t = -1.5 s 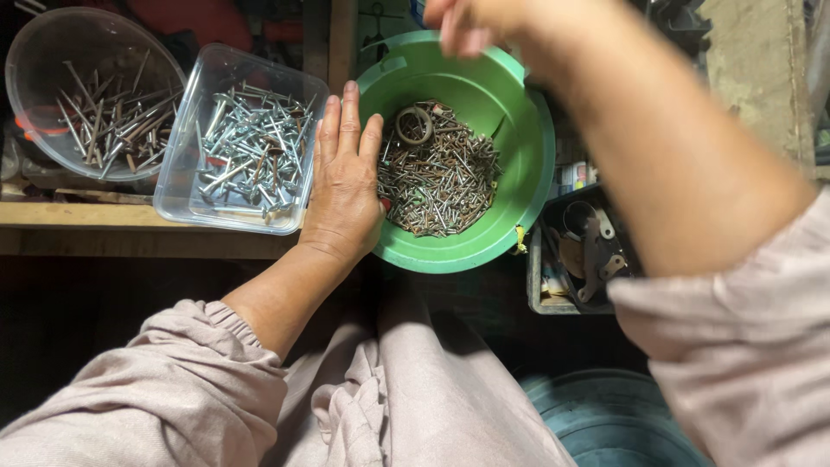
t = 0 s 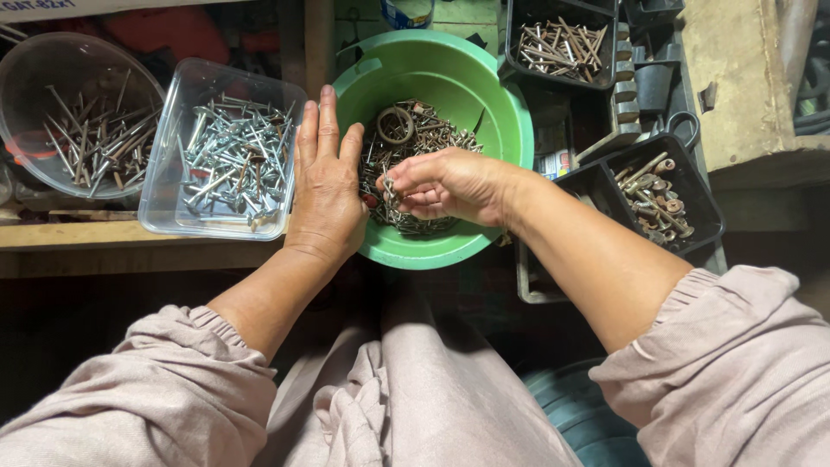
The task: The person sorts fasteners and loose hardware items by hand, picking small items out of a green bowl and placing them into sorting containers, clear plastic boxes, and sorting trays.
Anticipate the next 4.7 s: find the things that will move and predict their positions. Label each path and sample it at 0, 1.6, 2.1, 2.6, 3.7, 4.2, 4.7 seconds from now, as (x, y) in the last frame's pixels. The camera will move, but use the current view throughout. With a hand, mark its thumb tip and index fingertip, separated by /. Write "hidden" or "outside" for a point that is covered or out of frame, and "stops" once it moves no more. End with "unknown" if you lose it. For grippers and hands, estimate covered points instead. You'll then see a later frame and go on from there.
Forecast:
small bunch of short nails: (389, 192) (401, 144) (403, 133) hidden hidden hidden hidden
left hand: (366, 198)/(359, 126) (364, 199)/(359, 141) (366, 198)/(363, 147) (364, 205)/(361, 152) (359, 197)/(358, 145) (366, 200)/(360, 145) (365, 204)/(355, 133)
right hand: (396, 186)/(388, 185) (409, 144)/(396, 134) (407, 123)/(394, 118) (408, 18)/(398, 4) (398, 232)/(388, 228) (411, 140)/(385, 147) (413, 16)/(404, 8)

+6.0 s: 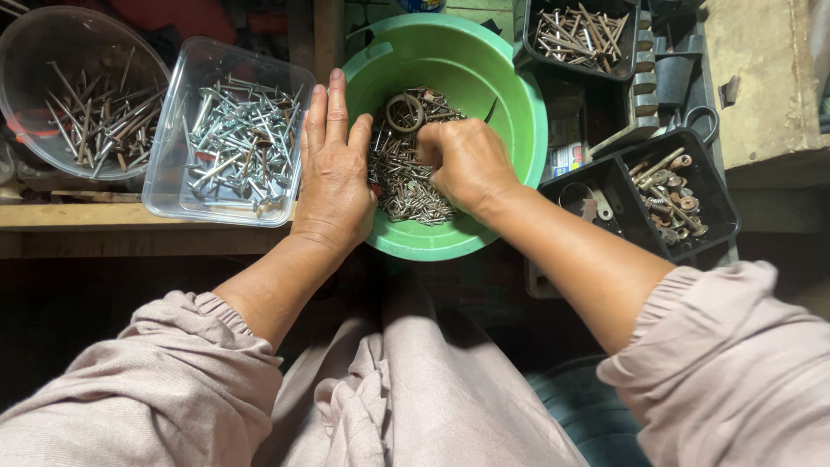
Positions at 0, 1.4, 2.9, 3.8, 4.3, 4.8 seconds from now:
small bunch of short nails: hidden hidden (429, 144) (434, 113) hidden hidden
left hand: (369, 186)/(366, 118) (370, 188)/(371, 123) (369, 188)/(371, 126) (371, 190)/(373, 148) (366, 189)/(367, 159) (367, 189)/(370, 127)
right hand: (432, 180)/(425, 161) (424, 209)/(405, 196) (432, 111)/(398, 106) (451, 52)/(403, 80) unknown

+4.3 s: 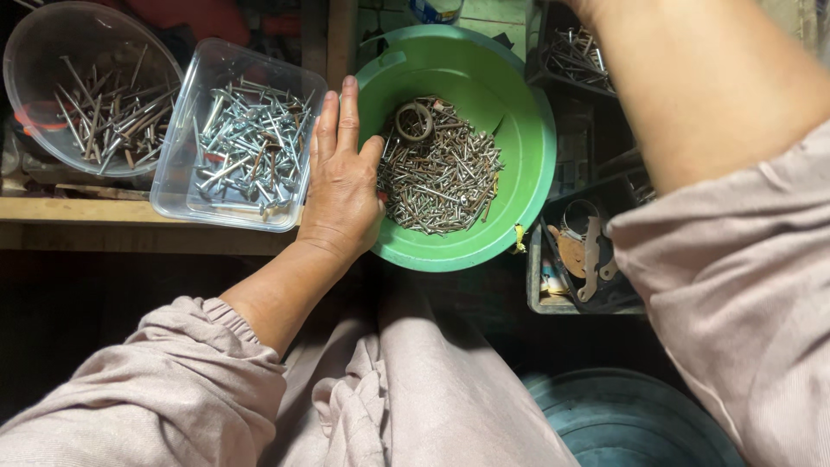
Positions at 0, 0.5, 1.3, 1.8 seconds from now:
left hand: (374, 191)/(376, 161) (375, 190)/(381, 129) (379, 196)/(380, 116) (376, 189)/(383, 116)

